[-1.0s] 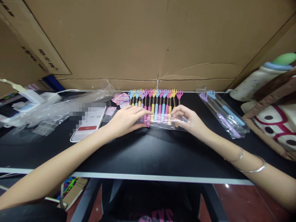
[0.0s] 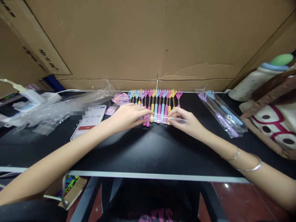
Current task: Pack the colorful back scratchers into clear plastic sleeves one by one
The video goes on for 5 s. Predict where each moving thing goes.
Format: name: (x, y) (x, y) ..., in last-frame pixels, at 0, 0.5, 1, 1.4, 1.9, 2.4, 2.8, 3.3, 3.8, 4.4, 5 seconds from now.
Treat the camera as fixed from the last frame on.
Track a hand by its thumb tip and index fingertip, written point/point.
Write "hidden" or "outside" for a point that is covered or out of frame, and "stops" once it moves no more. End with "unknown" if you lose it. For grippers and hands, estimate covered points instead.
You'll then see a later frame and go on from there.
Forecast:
pink back scratcher: (179, 105) (179, 105) (179, 105) (179, 105) (179, 105) (184, 107) (188, 108) (193, 105) (194, 105) (202, 88) (197, 90)
left hand: (147, 120)/(151, 115) (151, 122)/(156, 113) (153, 123)/(155, 115) (154, 120)/(156, 116) (153, 117)/(155, 115) (153, 117)/(154, 114) (152, 116)/(152, 113) (151, 116)/(152, 113) (151, 117)/(151, 115) (151, 117)/(153, 112) (149, 114)/(150, 110)
right hand: (168, 121)/(169, 119) (169, 122)/(169, 119) (170, 122)/(170, 119) (170, 122)/(169, 120) (182, 109)/(181, 108) (182, 110)/(185, 111) (191, 111)/(191, 110) (193, 108)/(194, 106) (195, 108)/(196, 105) (206, 92)/(203, 93) (198, 93)/(198, 101)

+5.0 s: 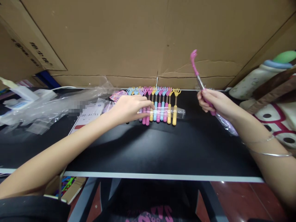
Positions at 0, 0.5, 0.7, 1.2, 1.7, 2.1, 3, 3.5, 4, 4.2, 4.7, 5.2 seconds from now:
clear plastic sleeve: (153, 113) (147, 108) (147, 109) (147, 112) (147, 114) (147, 114) (151, 120) (148, 112) (150, 115) (150, 115) (147, 110) (152, 117)
pink back scratcher: (202, 87) (191, 102) (186, 110) (185, 115) (177, 116) (170, 116) (164, 118) (164, 113) (164, 116) (164, 115) (163, 111) (156, 115)
left hand: (149, 112)/(150, 108) (140, 111)/(143, 103) (140, 113)/(144, 105) (140, 115)/(145, 107) (142, 117)/(146, 109) (142, 117)/(147, 108) (149, 122)/(154, 112) (142, 113)/(147, 103) (146, 117)/(149, 109) (144, 115)/(146, 108) (142, 113)/(145, 105) (146, 117)/(149, 109)
right hand: (200, 91)/(200, 99) (194, 108)/(191, 107) (193, 116)/(190, 116) (188, 120)/(185, 120) (181, 121)/(178, 121) (175, 120)/(174, 119) (171, 121)/(167, 119) (173, 117)/(172, 114) (172, 121)/(172, 116) (174, 120)/(173, 115) (178, 116)/(180, 116) (172, 120)/(173, 119)

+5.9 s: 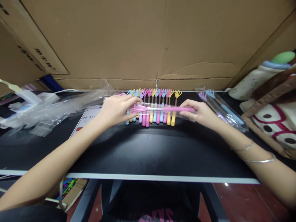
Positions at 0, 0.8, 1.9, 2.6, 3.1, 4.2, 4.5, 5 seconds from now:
clear plastic sleeve: (155, 109) (157, 103) (157, 110) (159, 107) (162, 108) (165, 105) (166, 105) (168, 104)
pink back scratcher: (162, 109) (158, 105) (155, 110) (158, 108) (159, 110) (161, 108) (164, 108) (167, 107)
left hand: (138, 112)/(138, 102) (138, 108)/(135, 102) (140, 115)/(140, 106) (138, 116)/(138, 110) (138, 117)/(137, 111) (142, 116)/(141, 111) (144, 118)/(142, 112) (145, 119)/(140, 118)
right hand: (179, 113)/(181, 112) (187, 100)/(178, 101) (180, 109)/(173, 110) (188, 103)/(179, 104) (186, 105)/(177, 108) (184, 103)/(174, 111) (187, 99)/(177, 108) (195, 91)/(182, 101)

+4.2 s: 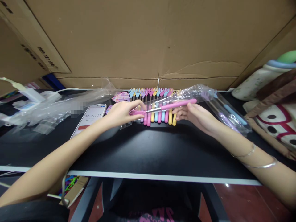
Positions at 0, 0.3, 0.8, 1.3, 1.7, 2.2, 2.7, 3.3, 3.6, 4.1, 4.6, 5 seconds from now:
clear plastic sleeve: (166, 105) (168, 104) (170, 103) (170, 103) (178, 99) (192, 91) (176, 106) (160, 120) (159, 120) (160, 122) (162, 119) (162, 117)
pink back scratcher: (163, 108) (166, 108) (169, 106) (168, 107) (174, 104) (183, 91) (178, 95) (160, 114) (159, 115) (162, 117) stops
left hand: (144, 115)/(142, 110) (145, 118)/(144, 111) (146, 119)/(141, 117) (146, 121)/(140, 119) (146, 115)/(144, 113) (138, 101)/(140, 97) (140, 110)/(144, 108) (148, 128)/(153, 123) (149, 136)/(157, 132) (152, 144)/(157, 141) (158, 145)/(155, 141) (157, 138)/(154, 140)
right hand: (186, 103)/(176, 111) (190, 99)/(179, 108) (198, 91)/(184, 101) (196, 91)/(188, 103) (206, 85)/(193, 93) (209, 95)/(198, 88) (187, 109)/(179, 103) (164, 131)/(161, 122) (165, 135)/(163, 132) (167, 139)/(168, 143) stops

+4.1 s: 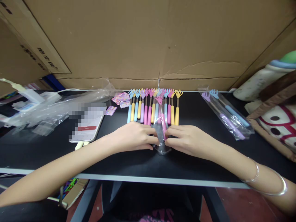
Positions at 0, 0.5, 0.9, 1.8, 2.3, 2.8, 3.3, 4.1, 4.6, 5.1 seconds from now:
clear plastic sleeve: (160, 123) (162, 121) (162, 119) (163, 118) stops
left hand: (152, 146)/(157, 143) (158, 147)/(155, 143) (157, 140)/(154, 142) (158, 135)/(159, 132) (155, 133)/(156, 132) (152, 133)/(155, 133) (152, 137)/(157, 132) (152, 137)/(156, 134) (153, 137)/(157, 133) (156, 136)/(158, 131)
right hand: (168, 141)/(168, 145) (169, 141)/(168, 145) (170, 142)/(169, 145) (167, 136)/(167, 134) (169, 137)/(166, 137) (171, 136)/(166, 139) (172, 140)/(166, 139) (174, 142)/(167, 140) (173, 141)/(165, 135) (172, 139)/(164, 134)

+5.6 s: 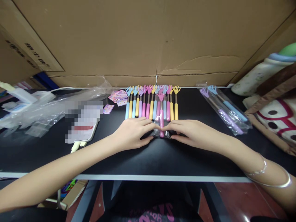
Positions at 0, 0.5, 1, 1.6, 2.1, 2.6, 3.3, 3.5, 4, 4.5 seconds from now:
clear plastic sleeve: (161, 113) (162, 113) (162, 113) (167, 109) (166, 110) (166, 110) (163, 111) (162, 111) (161, 111) (160, 113)
pink back scratcher: (161, 113) (162, 113) (163, 113) (166, 106) (165, 109) (165, 110) (163, 111) (162, 111) (161, 111) (160, 113)
left hand: (152, 135)/(159, 129) (152, 127)/(153, 127) (159, 124)/(157, 126) (170, 119)/(167, 116) (168, 130)/(163, 121) (165, 127)/(159, 122) (161, 125)/(157, 126) (162, 126)/(156, 126) (157, 125)/(158, 126) (160, 133)/(157, 133)
right hand: (172, 135)/(162, 132) (173, 136)/(163, 131) (172, 135)/(164, 133) (174, 113)/(164, 123) (170, 123)/(166, 116) (169, 126)/(168, 117) (167, 128)/(164, 121) (166, 128)/(163, 121) (165, 129)/(164, 116) (165, 134)/(165, 115)

